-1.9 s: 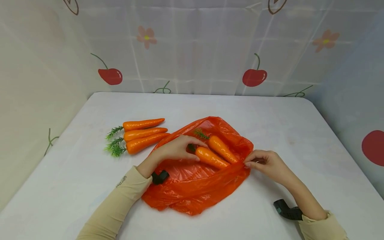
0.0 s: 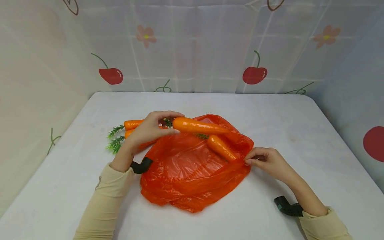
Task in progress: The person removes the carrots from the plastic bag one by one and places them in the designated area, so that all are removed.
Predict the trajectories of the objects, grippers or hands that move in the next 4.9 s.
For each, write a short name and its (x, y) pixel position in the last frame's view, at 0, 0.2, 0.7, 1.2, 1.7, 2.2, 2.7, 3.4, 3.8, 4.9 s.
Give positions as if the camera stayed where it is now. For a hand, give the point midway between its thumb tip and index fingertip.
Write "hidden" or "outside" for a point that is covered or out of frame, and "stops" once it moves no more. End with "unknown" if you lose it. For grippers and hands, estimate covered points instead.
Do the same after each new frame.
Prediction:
orange toy carrot with green leaves: (197, 127) (189, 121) (167, 113) (148, 108) (139, 108) (138, 112) (138, 115) stops
left hand: (183, 125) (175, 121) (154, 115) (138, 111) (129, 110) (129, 113) (129, 115) (129, 116) (129, 116) (153, 105)

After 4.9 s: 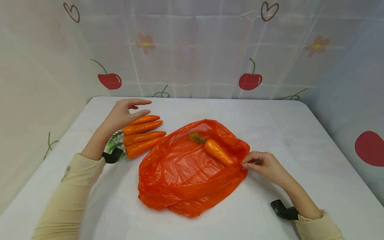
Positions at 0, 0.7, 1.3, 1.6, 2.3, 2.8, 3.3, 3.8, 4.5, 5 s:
left hand: (151, 109) (206, 133) (214, 145) (213, 147) (211, 150) (211, 151) (211, 152) (210, 154) (209, 152) (202, 144)

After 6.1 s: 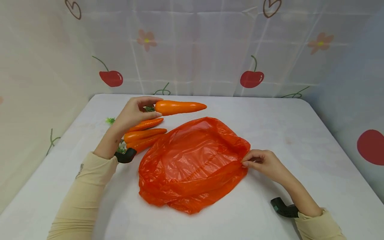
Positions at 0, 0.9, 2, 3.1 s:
orange toy carrot with green leaves: (178, 107) (139, 104) (137, 110) hidden
left hand: (163, 108) (129, 105) (126, 109) unknown

